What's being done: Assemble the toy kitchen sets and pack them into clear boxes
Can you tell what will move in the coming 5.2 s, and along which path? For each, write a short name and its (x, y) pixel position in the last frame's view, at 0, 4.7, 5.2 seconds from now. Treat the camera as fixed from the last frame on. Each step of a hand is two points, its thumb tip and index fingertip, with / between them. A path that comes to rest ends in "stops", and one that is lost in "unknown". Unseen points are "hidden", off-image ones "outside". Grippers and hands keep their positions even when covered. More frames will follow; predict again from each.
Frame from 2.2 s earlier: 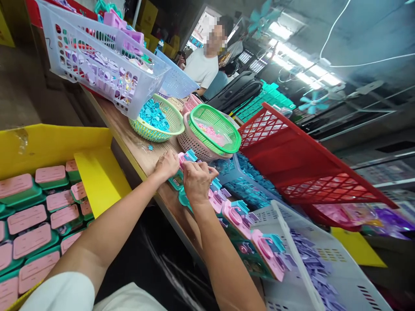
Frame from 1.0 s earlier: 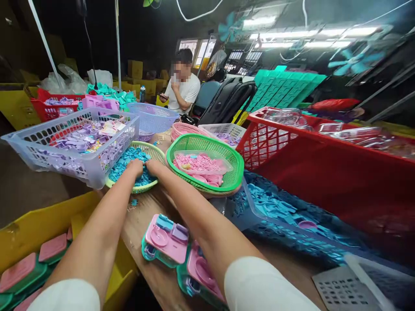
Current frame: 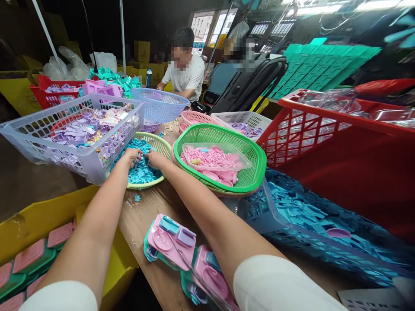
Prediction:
right hand: (145, 166)/(146, 162) (148, 148)/(145, 150) (184, 148)/(177, 165)

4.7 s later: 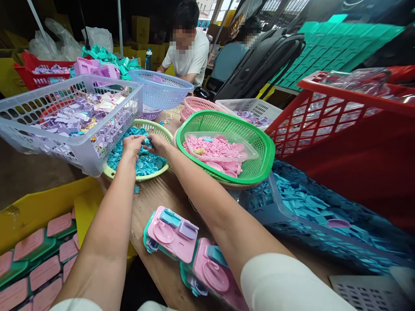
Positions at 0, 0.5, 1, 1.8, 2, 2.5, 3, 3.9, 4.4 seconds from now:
handful of small blue discs: (147, 143) hidden hidden outside outside outside stops
right hand: (147, 137)/(144, 139) (190, 135)/(181, 154) outside outside outside outside unknown

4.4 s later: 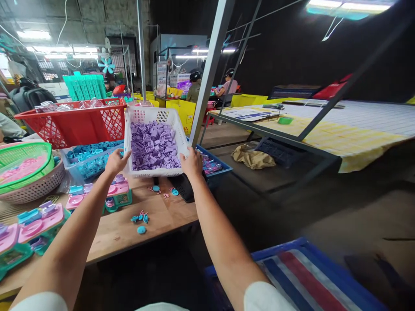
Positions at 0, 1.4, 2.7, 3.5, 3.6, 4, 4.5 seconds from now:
white basket of purple parts: (154, 143) (153, 143) (153, 145) (150, 138) (148, 138) (148, 137) (151, 141)
right hand: (182, 155)/(186, 149) (159, 197)/(161, 194) (182, 166)/(181, 168) (179, 155)/(180, 157) (178, 155)/(179, 156) (175, 159)/(176, 160) (175, 167)/(177, 169)

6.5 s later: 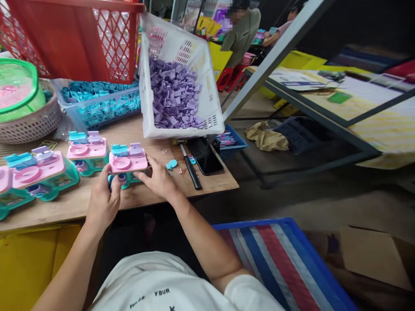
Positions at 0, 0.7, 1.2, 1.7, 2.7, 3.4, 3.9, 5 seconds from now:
pink and teal toy kitchen set: (128, 164) (132, 174) stops
handful of small blue discs: hidden (148, 206) (143, 203) (140, 194) (159, 205) hidden hidden (137, 195)
blue plastic disc: hidden (169, 173) (143, 171) (143, 171) (143, 172) (144, 173) (144, 172) (142, 169)
left hand: (118, 174)/(116, 165) (142, 187)/(157, 190) (148, 188)/(154, 189) (146, 190)/(145, 178) (170, 196)/(168, 200) (147, 192)/(147, 177) (146, 193)/(147, 176) (142, 192)/(139, 177)
right hand: (134, 171)/(136, 154) (168, 166)/(166, 166) (144, 169)/(142, 175) (140, 171)/(141, 175) (168, 198)/(163, 195) (148, 168)/(143, 167) (147, 171)/(143, 167) (155, 172)/(146, 169)

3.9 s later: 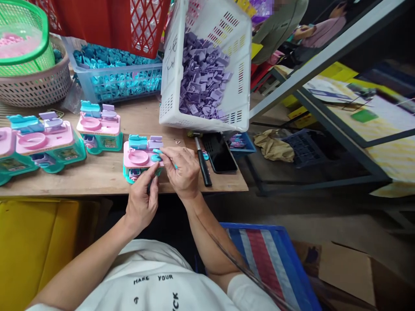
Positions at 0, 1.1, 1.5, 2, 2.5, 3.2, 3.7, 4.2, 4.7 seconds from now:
handful of small blue discs: hidden (145, 181) (148, 168) (102, 162) (101, 159) (99, 156) (97, 158) (97, 163) hidden
blue plastic disc: (156, 157) (155, 154) (155, 140) stops
left hand: (157, 180)/(160, 162) (153, 178)/(151, 162) (158, 165)/(156, 152) (115, 150)/(118, 154) (96, 131)/(101, 138) (95, 144)/(99, 139) (90, 144)/(103, 142) (91, 151)/(109, 150) (98, 141)/(108, 139)
right hand: (162, 156)/(157, 151) (172, 159)/(161, 154) (177, 166)/(174, 164) (118, 157)/(113, 152) (108, 130)/(110, 132) (109, 128)/(111, 134) (101, 138)/(101, 138) (101, 166)/(100, 160) (108, 148)/(100, 144)

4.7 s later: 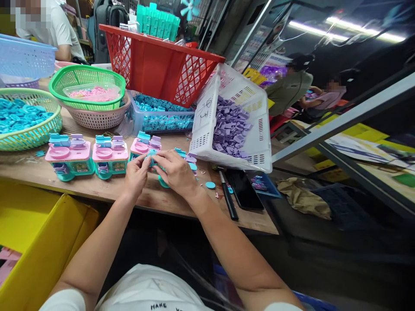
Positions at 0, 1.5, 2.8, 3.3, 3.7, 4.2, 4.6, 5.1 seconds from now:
handful of small blue discs: hidden hidden (117, 181) (117, 181) (119, 179) (142, 182) (111, 176) (110, 174)
blue plastic disc: hidden hidden hidden hidden hidden (150, 176) (122, 172) (122, 155)
left hand: (156, 157)/(157, 157) (157, 166)/(154, 165) (127, 176)/(126, 179) (131, 176)/(123, 176) (134, 176)/(122, 175) (154, 175)/(152, 181) (124, 164)/(123, 175) (113, 160)/(119, 167)
right hand: (156, 164)/(149, 159) (150, 145)/(146, 147) (131, 175)/(129, 175) (205, 185)/(199, 183) (198, 173)/(191, 174) (154, 170)/(149, 176) (130, 173)/(119, 168) (120, 153)/(120, 156)

